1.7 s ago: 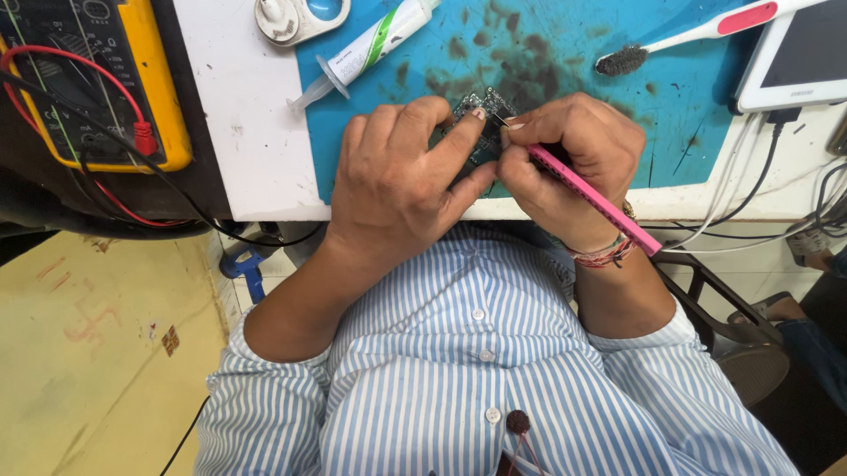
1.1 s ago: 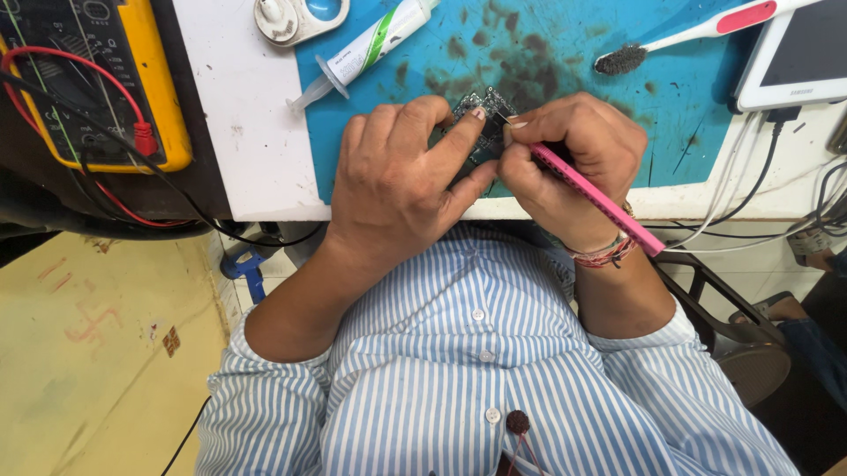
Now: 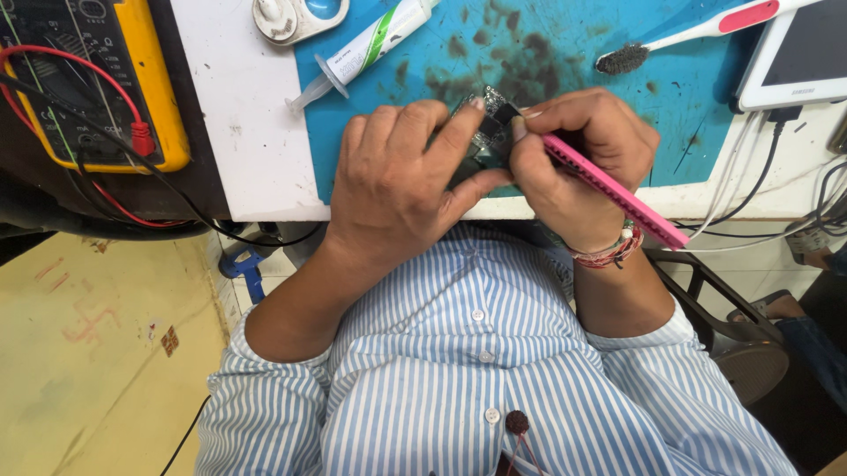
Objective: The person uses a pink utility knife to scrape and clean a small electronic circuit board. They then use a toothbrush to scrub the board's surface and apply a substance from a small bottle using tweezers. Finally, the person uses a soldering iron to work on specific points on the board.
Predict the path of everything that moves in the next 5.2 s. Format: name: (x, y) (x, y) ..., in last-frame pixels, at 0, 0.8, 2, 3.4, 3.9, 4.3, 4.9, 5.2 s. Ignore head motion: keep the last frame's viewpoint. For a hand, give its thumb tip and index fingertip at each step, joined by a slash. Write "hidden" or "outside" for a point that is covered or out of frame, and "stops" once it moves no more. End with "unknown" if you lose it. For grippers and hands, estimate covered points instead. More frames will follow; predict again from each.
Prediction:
pink utility knife: (598, 178) (595, 170) (591, 175) (586, 176) stops
left hand: (504, 177)/(475, 100) (477, 165)/(476, 89) (482, 164)/(474, 114) (486, 166)/(476, 126) stops
right hand: (526, 122)/(541, 128) (516, 119)/(535, 118) (511, 125)/(524, 121) stops

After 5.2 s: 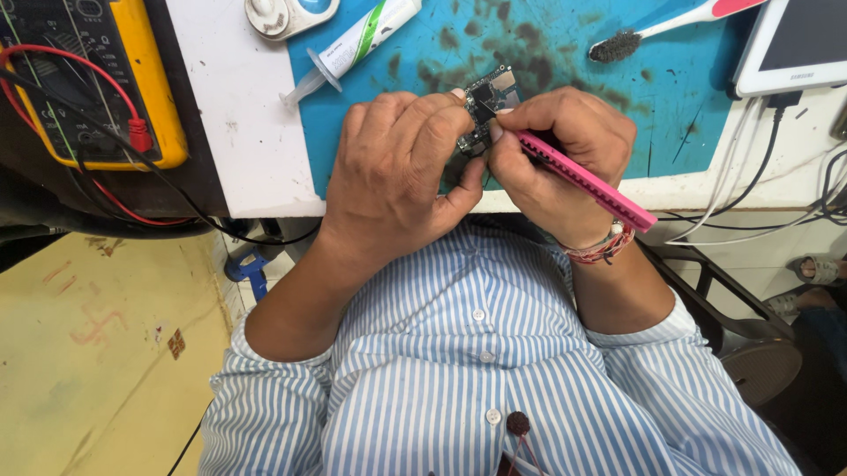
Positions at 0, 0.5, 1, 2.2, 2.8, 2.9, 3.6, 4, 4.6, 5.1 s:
pink utility knife: (573, 169) (576, 170) (578, 168) (576, 169) (569, 168) (569, 167) (577, 160) (577, 183) (623, 147) (584, 169)
left hand: (477, 160)/(461, 119) (477, 157)/(461, 119) (477, 159)/(463, 120) (478, 156)/(464, 121) (478, 158)/(464, 119) (480, 155)/(462, 119) (478, 157)/(464, 121) (469, 157)/(469, 104) (487, 168)/(441, 160) (472, 153)/(455, 84)
right hand: (501, 127)/(512, 122) (504, 128)/(515, 123) (501, 126)/(513, 121) (500, 123)/(511, 118) (499, 123)/(510, 120) (501, 119)/(512, 113) (510, 106)/(525, 107) (494, 151)/(512, 139) (546, 111)/(564, 106) (521, 122)/(534, 122)

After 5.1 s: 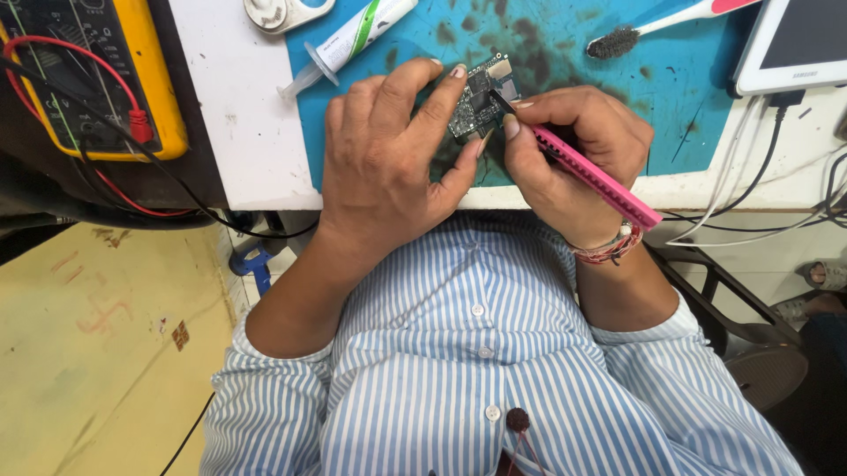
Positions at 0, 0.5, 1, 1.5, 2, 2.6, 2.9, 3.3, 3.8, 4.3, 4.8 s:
pink utility knife: (580, 163) (578, 168) (580, 172) (591, 165) (599, 165) (586, 166) (583, 168) (588, 171) (604, 163) (588, 156) (572, 166)
small circuit board: (480, 98) (480, 99) (481, 99) (480, 102) (486, 102) (488, 100) (487, 101) (487, 100) (493, 113) (481, 94) (478, 89)
left hand: (468, 147)/(451, 76) (469, 147)/(452, 81) (469, 146)/(452, 79) (485, 151)/(445, 95) (488, 150)/(466, 76) (481, 148)/(471, 71) (480, 149)/(472, 77) (480, 148)/(471, 80) (461, 157)/(496, 78) (468, 142)/(456, 78) (468, 149)/(464, 106)
right hand: (517, 116)/(530, 116) (516, 122)/(527, 117) (517, 127)/(529, 123) (534, 114)/(548, 112) (537, 115)/(550, 113) (522, 121)/(535, 119) (522, 120)/(532, 117) (524, 123)/(534, 120) (547, 107)/(561, 105) (523, 110)/(536, 110) (510, 117)/(524, 112)

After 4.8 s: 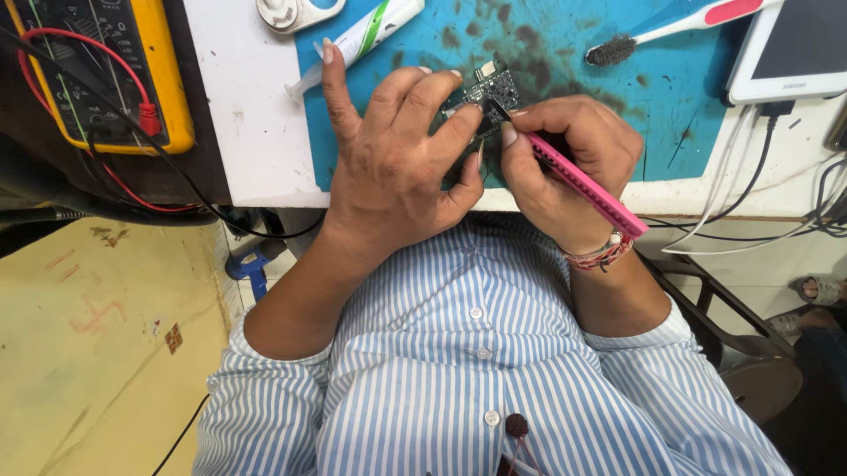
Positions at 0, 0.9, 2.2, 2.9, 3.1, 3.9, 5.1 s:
pink utility knife: (573, 173) (562, 173) (575, 169) (566, 170) (567, 172) (575, 180) (540, 193)
small circuit board: (483, 99) (483, 98) (474, 121) (479, 113) stops
left hand: (472, 156)/(469, 115) (469, 156)/(466, 115) (481, 167)/(476, 71) (477, 150)/(460, 68) unknown
right hand: (513, 126)/(527, 121) (509, 126)/(517, 118) (520, 123)/(531, 124) (505, 130)/(517, 122) (507, 133)/(519, 126) (515, 137)/(524, 129) (502, 140)/(508, 133)

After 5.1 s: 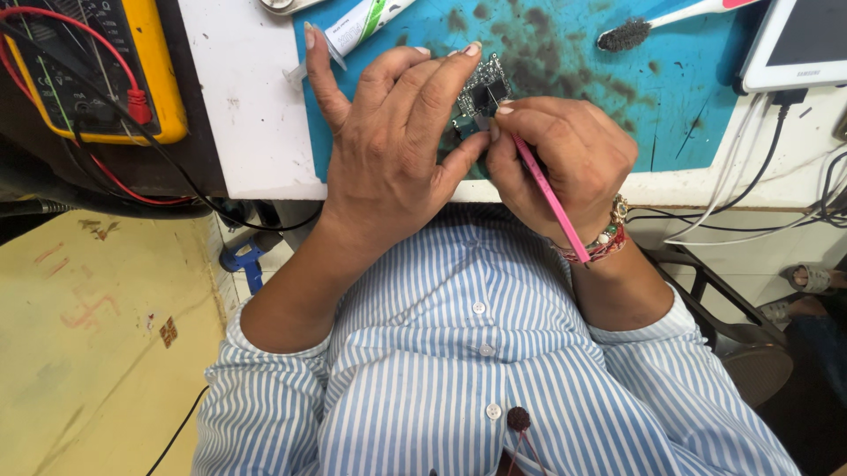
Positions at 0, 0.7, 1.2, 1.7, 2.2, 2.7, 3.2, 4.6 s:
pink utility knife: (543, 182) (577, 175) (568, 171) (571, 174) (592, 157) (632, 158) (577, 170) (566, 170)
left hand: (479, 139)/(464, 58) (485, 139)/(465, 57) (486, 139)/(465, 60) (484, 139)/(463, 60) (491, 162)/(458, 44) (476, 145)/(453, 61) stops
right hand: (503, 127)/(510, 120) (518, 120)/(529, 111) (513, 123)/(517, 111) (513, 128)/(523, 118) (544, 94)/(561, 89) (591, 99)/(599, 98) (509, 120)/(524, 117) (501, 119)/(515, 119)

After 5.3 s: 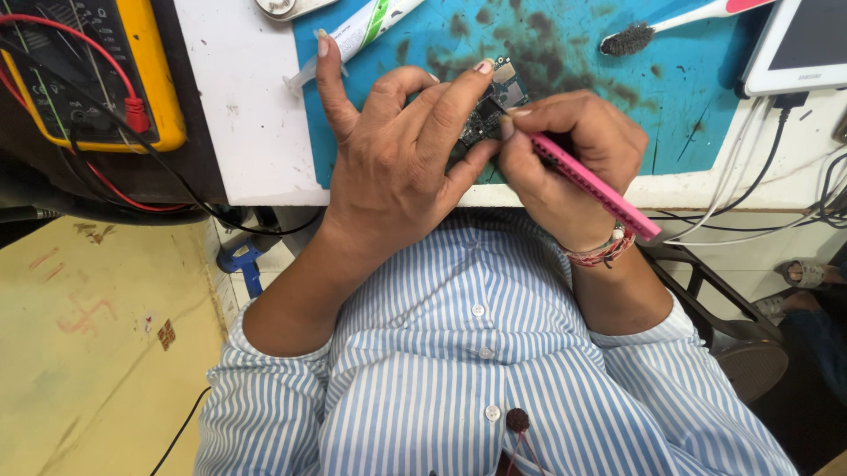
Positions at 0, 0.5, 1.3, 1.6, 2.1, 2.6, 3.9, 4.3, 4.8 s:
pink utility knife: (580, 172) (576, 173) (583, 167) (582, 165) (580, 167) (579, 169) (578, 170) (553, 195) (557, 196)
right hand: (510, 121)/(528, 118) (511, 119)/(526, 119) (515, 113)/(532, 116) (516, 111)/(534, 114) (515, 115)/(532, 116) (516, 113)/(534, 113) (515, 117)/(532, 117) (499, 130)/(511, 129) (500, 135)/(511, 131)

